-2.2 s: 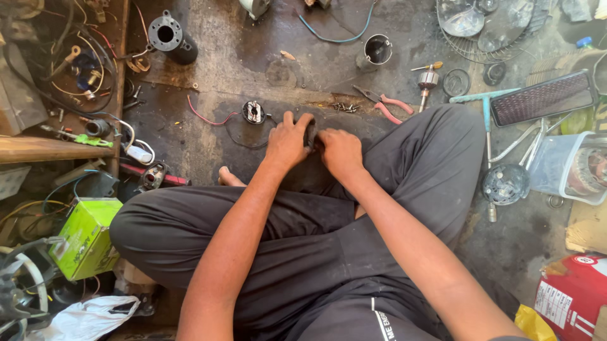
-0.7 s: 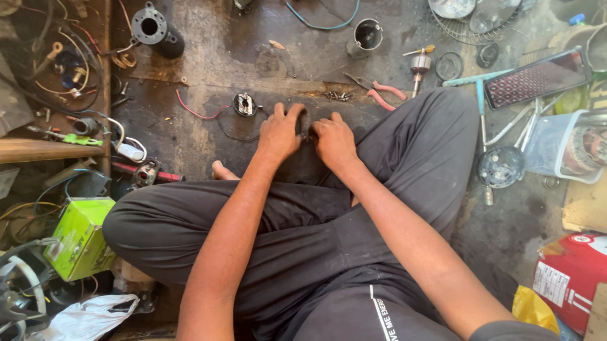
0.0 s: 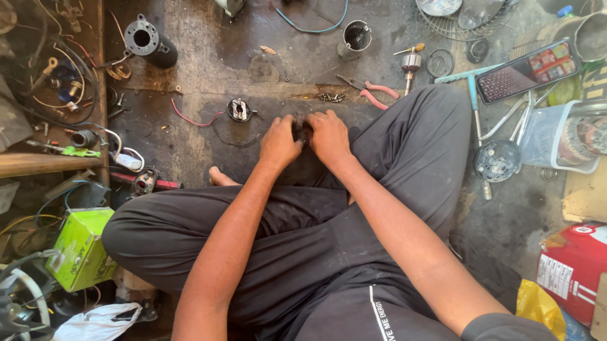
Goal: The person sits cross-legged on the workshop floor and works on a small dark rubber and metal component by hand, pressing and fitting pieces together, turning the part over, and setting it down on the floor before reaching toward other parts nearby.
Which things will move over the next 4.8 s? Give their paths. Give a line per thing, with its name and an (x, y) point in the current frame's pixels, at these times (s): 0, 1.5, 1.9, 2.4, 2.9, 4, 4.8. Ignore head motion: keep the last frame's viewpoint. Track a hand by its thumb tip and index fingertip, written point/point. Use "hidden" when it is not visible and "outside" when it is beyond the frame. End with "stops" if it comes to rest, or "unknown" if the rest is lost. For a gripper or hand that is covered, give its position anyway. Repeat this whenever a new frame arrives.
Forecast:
left hand: (301, 141)/(292, 122) (298, 143)/(296, 114) (298, 142)/(298, 114) (298, 142)/(298, 114) (297, 140)/(297, 111) stops

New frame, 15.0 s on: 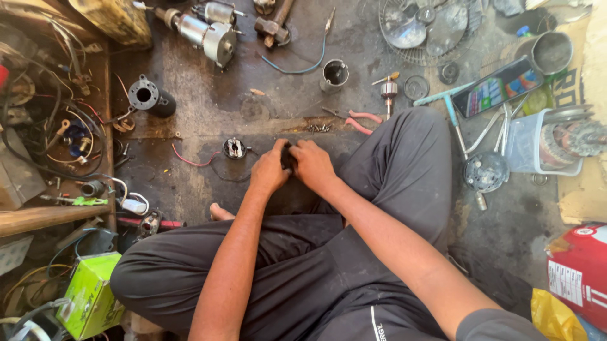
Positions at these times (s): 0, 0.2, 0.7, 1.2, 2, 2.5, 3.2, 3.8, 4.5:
left hand: (289, 172)/(284, 142) (289, 171)/(285, 142) (289, 169)/(284, 141) (289, 170)/(283, 142) (288, 171)/(283, 144) (288, 170)/(282, 143) (287, 172)/(281, 144) (486, 101)/(504, 96) (286, 169)/(279, 147)

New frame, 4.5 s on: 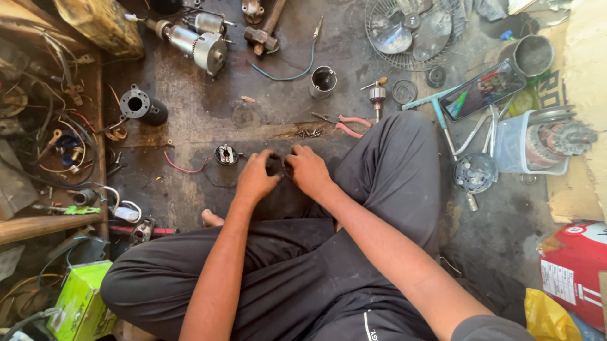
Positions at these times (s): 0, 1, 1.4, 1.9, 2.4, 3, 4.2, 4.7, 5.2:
left hand: (280, 175)/(272, 152) (285, 176)/(276, 154) (283, 177)/(276, 152) (284, 177)/(278, 151) (280, 167)/(278, 160) (281, 165)/(276, 156) (288, 174)/(281, 153) (288, 179)/(273, 155) (292, 175)/(278, 175)

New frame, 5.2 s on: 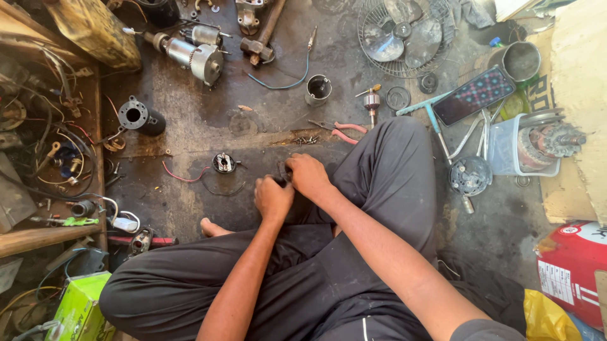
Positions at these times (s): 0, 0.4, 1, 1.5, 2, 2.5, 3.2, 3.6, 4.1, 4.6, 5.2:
left hand: (290, 181)/(276, 182) (287, 179)/(279, 181) (284, 179)/(274, 164) (282, 180)/(279, 160) (282, 171)/(280, 162) stops
right hand: (293, 172)/(291, 171) (292, 173)/(291, 172) (291, 172)/(289, 171) (293, 175)/(291, 170) (293, 183)/(292, 179) stops

